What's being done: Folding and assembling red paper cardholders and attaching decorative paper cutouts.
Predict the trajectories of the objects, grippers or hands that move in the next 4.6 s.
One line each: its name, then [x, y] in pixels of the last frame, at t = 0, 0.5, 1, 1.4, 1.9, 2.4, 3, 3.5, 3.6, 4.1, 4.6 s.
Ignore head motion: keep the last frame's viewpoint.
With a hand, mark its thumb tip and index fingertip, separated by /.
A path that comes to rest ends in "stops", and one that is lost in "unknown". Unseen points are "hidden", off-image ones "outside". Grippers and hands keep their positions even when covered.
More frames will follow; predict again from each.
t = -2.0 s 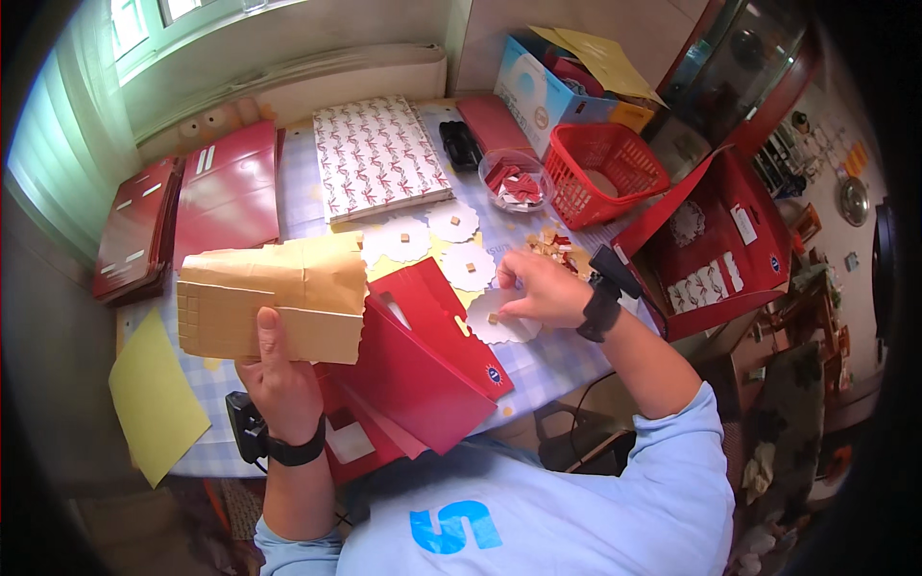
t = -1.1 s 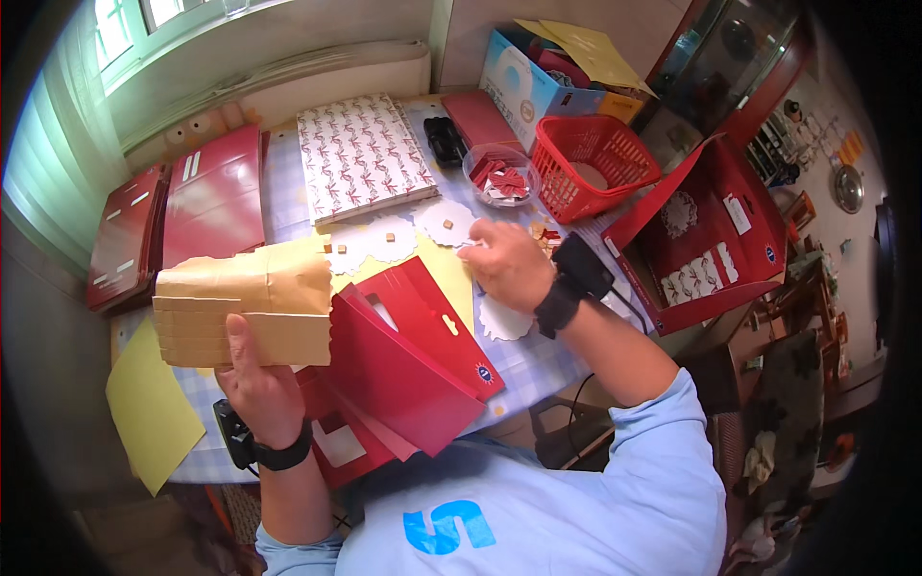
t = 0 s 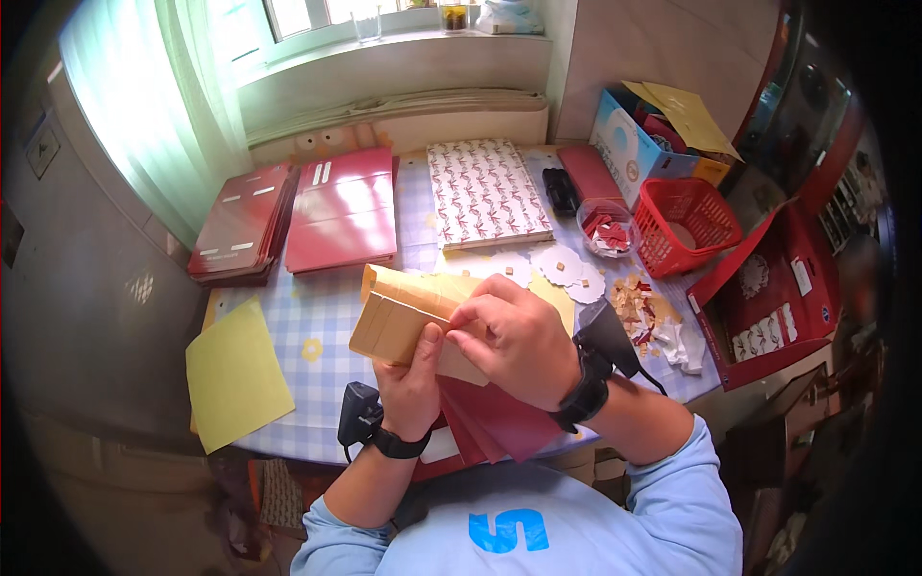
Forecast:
tan sheet of adhesive pads: [415, 320] [426, 324] [409, 319] [405, 321] [395, 318] [386, 317] [251, 338] [290, 338] stops
small tan adhesive square: [449, 325] [472, 318] hidden hidden hidden [598, 346] [595, 346] hidden hidden hidden [600, 345]
left hand: [431, 330]/[428, 309] [425, 326]/[426, 313] [399, 321]/[402, 304] [394, 323]/[395, 305] [383, 323]/[387, 299] [374, 322]/[374, 294] [225, 336]/[192, 323] [491, 383]/[505, 343] [550, 384]/[570, 350] [565, 378]/[582, 347] [566, 376]/[582, 348]
right hand: [460, 335]/[462, 320] [487, 321]/[493, 315] [605, 353]/[609, 349] [595, 356]/[604, 347] [608, 339]/[609, 339] [622, 329]/[621, 325] [602, 344]/[605, 339] [602, 348]/[603, 345] stops

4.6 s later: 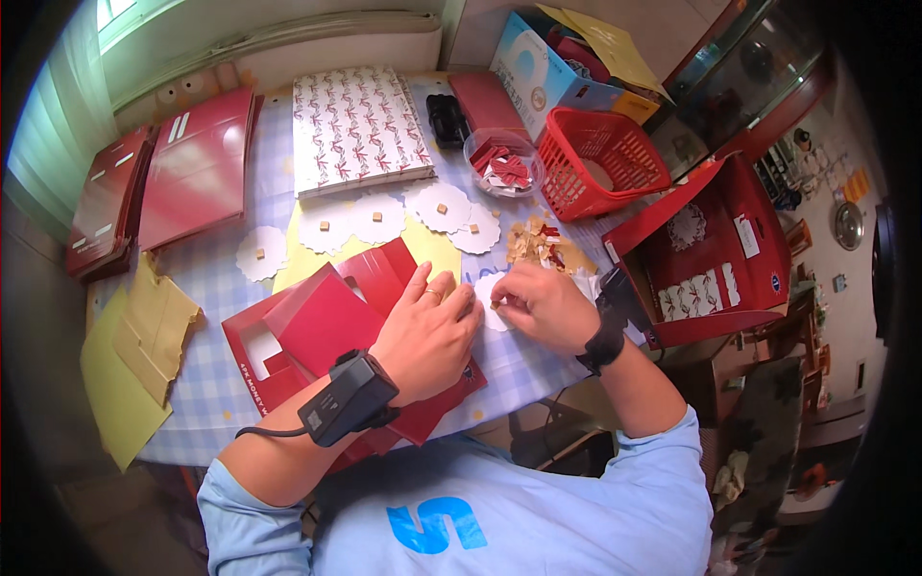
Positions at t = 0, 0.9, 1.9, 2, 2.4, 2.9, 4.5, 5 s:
white scalloped paper cutout: [493, 301] [497, 302] [479, 231] [478, 231] [476, 246] stops
stack of red folded cards: [339, 328] [339, 328] [339, 328] [339, 328] [351, 367] [370, 351] [435, 330] [374, 368]
small tan adhesive square: [497, 302] [497, 304] [477, 227] [477, 228] [476, 245] stops
left hand: [458, 341]/[475, 306] [460, 337]/[473, 305] [273, 371]/[267, 347] [278, 381]/[267, 359] [321, 381]/[284, 370] [348, 373]/[329, 344] [403, 339]/[426, 279] [352, 363]/[297, 289]
right hand: [503, 309]/[503, 300] [505, 309]/[505, 282] [495, 234]/[491, 207] [493, 238]/[490, 209] [426, 335]/[441, 265] [403, 368]/[406, 278] [401, 341]/[389, 295] [398, 348]/[376, 307]

